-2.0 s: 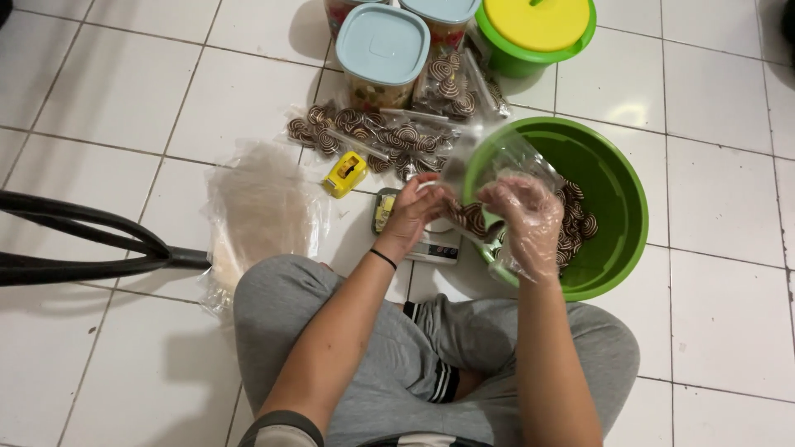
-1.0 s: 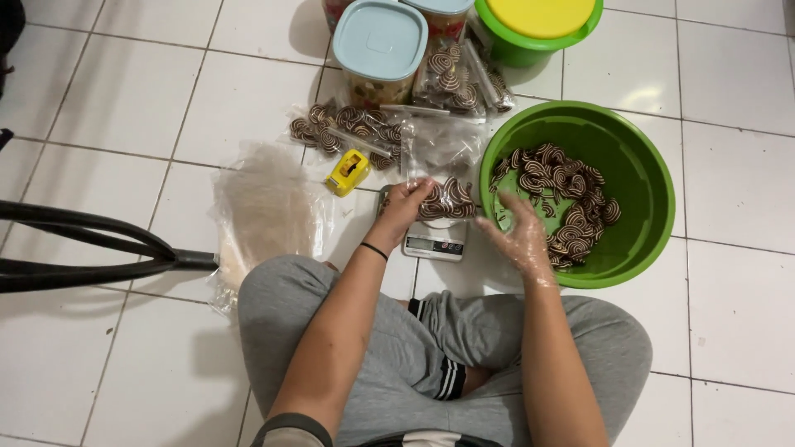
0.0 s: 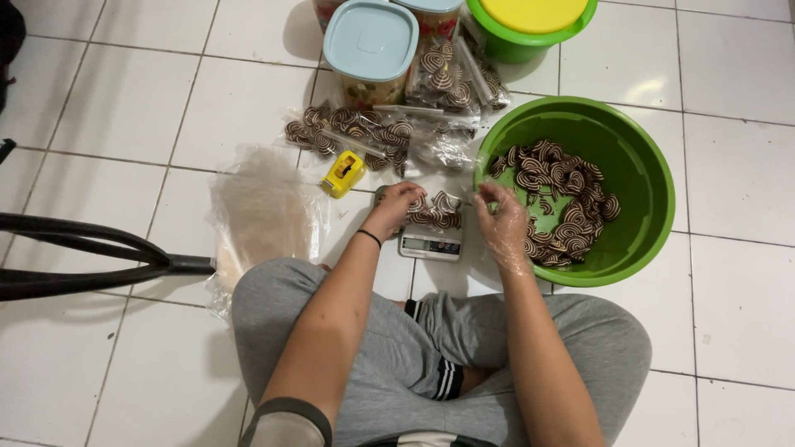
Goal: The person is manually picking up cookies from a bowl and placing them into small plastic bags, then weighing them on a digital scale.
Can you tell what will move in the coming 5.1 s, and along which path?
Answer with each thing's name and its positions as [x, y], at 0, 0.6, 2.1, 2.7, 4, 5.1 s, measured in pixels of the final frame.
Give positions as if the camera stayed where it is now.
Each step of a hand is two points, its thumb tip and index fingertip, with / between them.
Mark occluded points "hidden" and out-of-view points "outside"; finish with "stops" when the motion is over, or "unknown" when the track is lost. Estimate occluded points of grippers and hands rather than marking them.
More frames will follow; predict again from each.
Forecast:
clear plastic bag of swirl cookies: [437, 201] [432, 187] [413, 194] [451, 203] [514, 199] [515, 204]
left hand: [423, 190]/[427, 191] [414, 172]/[401, 150] [389, 180]/[391, 175] [440, 209]/[436, 187] [494, 174]/[497, 180] [505, 184]/[506, 173]
right hand: [473, 198]/[478, 188] [480, 200]/[480, 190] [430, 183]/[449, 180] [474, 205]/[480, 198] [537, 198]/[527, 205] [524, 206]/[522, 216]

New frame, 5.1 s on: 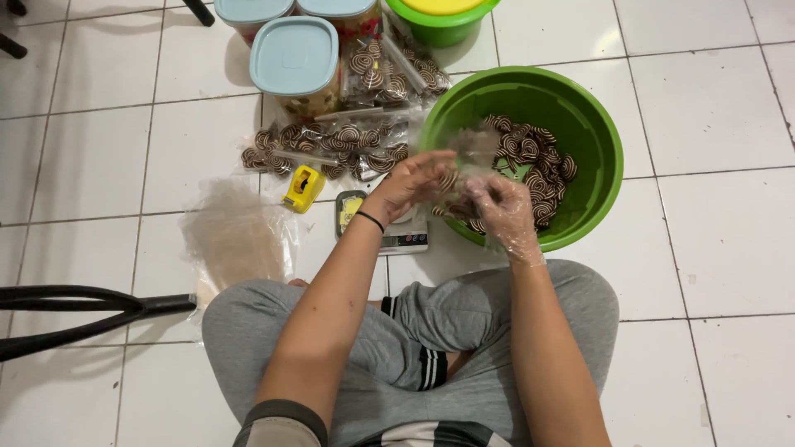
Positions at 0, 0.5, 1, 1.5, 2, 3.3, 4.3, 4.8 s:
clear plastic bag of swirl cookies: [462, 184] [433, 181] [405, 200] [393, 195] [389, 193] [370, 196] [331, 175] [286, 188]
left hand: [449, 166]/[453, 155] [425, 185]/[426, 180] [382, 191]/[392, 192] [380, 184]/[375, 182] [351, 187]/[348, 170] [345, 201]/[348, 198] [291, 173]/[299, 182] [237, 167]/[264, 179]
right hand: [466, 184]/[468, 194] [455, 193]/[452, 194] [438, 200]/[437, 194] [436, 202]/[434, 202] [441, 204]/[440, 201] [396, 180]/[408, 166] [329, 207]/[343, 178] [347, 162]/[347, 178]

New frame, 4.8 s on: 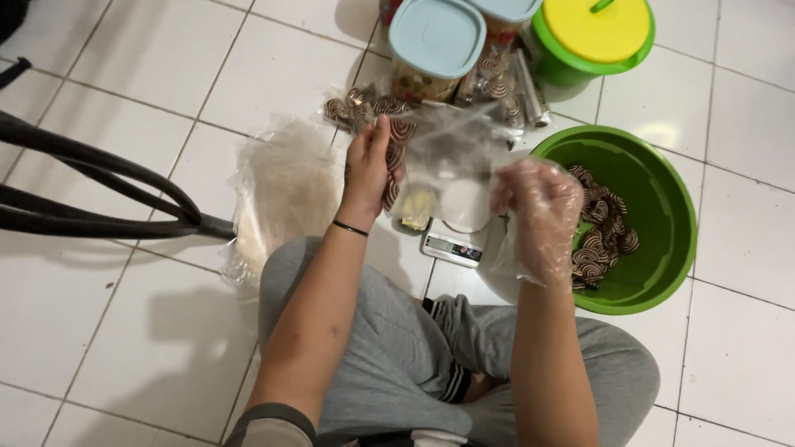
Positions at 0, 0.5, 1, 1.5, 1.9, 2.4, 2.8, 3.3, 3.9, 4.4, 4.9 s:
clear plastic bag of swirl cookies: [435, 159] [412, 135] [415, 135] [418, 134] [423, 140] [442, 161] [442, 179] [444, 183] [448, 184] [448, 177] [448, 175]
small white and yellow label: hidden hidden hidden hidden hidden [494, 174] [441, 191] [435, 185] [427, 179] [420, 182] [422, 185]
left hand: [384, 115]/[396, 137] [356, 98]/[378, 122] [363, 102]/[382, 123] [364, 101]/[379, 127] [370, 103]/[383, 131] [403, 131]/[407, 149] [424, 147]/[418, 158] [432, 149]/[423, 160] [422, 140]/[414, 158] [425, 150]/[414, 159] [416, 150]/[410, 160]
right hand: [514, 162]/[502, 176] [424, 194]/[427, 192] [428, 196]/[432, 197] [440, 209]/[444, 202] [450, 185]/[449, 179] [503, 172]/[513, 170] [444, 185]/[452, 186] [428, 181]/[438, 197] [505, 193]/[492, 179] [496, 203]/[490, 183] [468, 202]/[491, 175]

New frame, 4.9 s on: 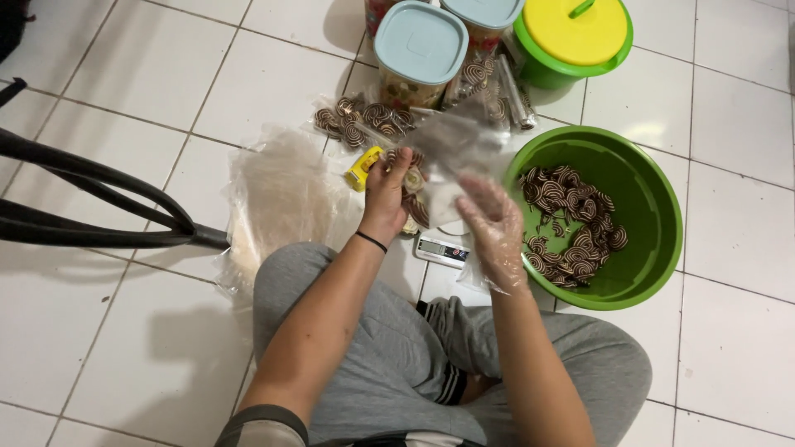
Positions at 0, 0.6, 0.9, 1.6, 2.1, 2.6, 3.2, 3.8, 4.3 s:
clear plastic bag of swirl cookies: [439, 171] [484, 216] [490, 223] [493, 223] [500, 221] [502, 220] [507, 221] [482, 228] [478, 227]
small white and yellow label: [414, 181] [477, 233] [481, 241] [480, 239] [494, 236] [501, 234] [507, 244] hidden hidden
left hand: [407, 148]/[402, 158] [473, 206]/[474, 210] [475, 211]/[475, 221] [472, 207]/[473, 218] [464, 202]/[465, 214] [466, 192]/[462, 208] [489, 223]/[482, 209] [473, 201]/[477, 198] [458, 207]/[471, 202]
right hand: [457, 192]/[478, 168] [511, 200]/[507, 199] [535, 212]/[529, 214] [526, 219]/[532, 211] [550, 206]/[546, 210] [557, 205]/[553, 209] [554, 206]/[549, 209] [526, 215]/[520, 214] [510, 223]/[509, 213]

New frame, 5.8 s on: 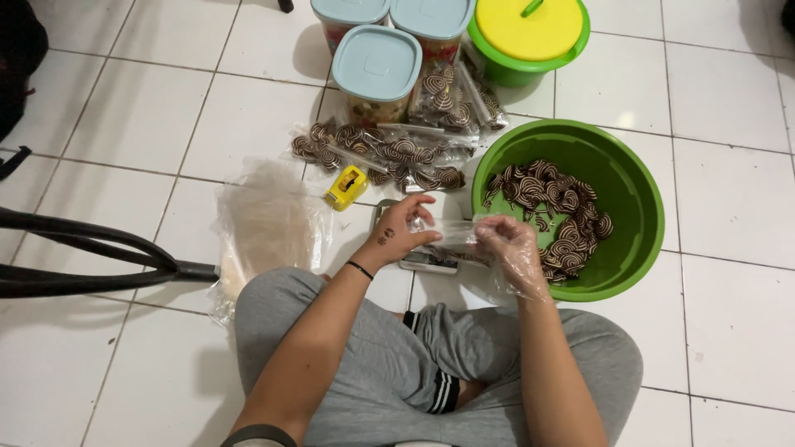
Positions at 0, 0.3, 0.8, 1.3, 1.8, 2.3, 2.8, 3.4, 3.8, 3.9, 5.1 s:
left hand: [436, 237]/[433, 204] [429, 222]/[430, 216] [436, 247]/[443, 236] [433, 227]/[438, 222] [433, 226]/[435, 223] [425, 212]/[430, 224] [442, 230]/[431, 229] [438, 217]/[438, 218] [438, 217]/[442, 223] [434, 208]/[440, 220] [429, 215]/[441, 208]
right hand: [474, 230]/[477, 225] [470, 235]/[474, 231] [458, 249]/[467, 242] [467, 240]/[469, 238] [471, 232]/[472, 231] [468, 232]/[469, 230] [472, 234]/[472, 234] [482, 225]/[486, 217] [458, 233]/[459, 232] [468, 231]/[468, 231] [489, 226]/[486, 216]

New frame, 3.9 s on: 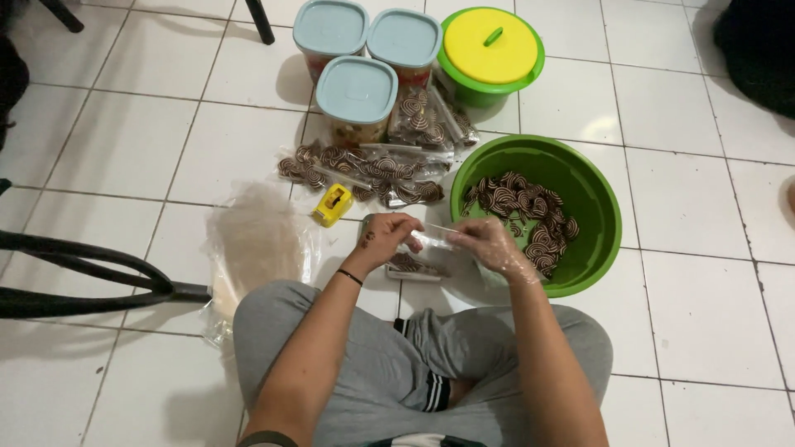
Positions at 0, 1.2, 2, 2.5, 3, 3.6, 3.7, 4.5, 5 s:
left hand: [418, 221]/[424, 232] [414, 228]/[424, 221] [416, 236]/[422, 222] [423, 246]/[429, 244] [418, 238]/[424, 235] [413, 233]/[424, 230] [412, 232]/[424, 224] [412, 236]/[416, 227] [419, 245]/[421, 241]
right hand: [450, 241]/[451, 241] [469, 236]/[467, 227] [461, 241]/[463, 227] [448, 251]/[448, 245] [465, 242]/[461, 239] [470, 243]/[466, 236] [473, 241]/[470, 232] [464, 244]/[463, 233] [454, 247]/[457, 241]

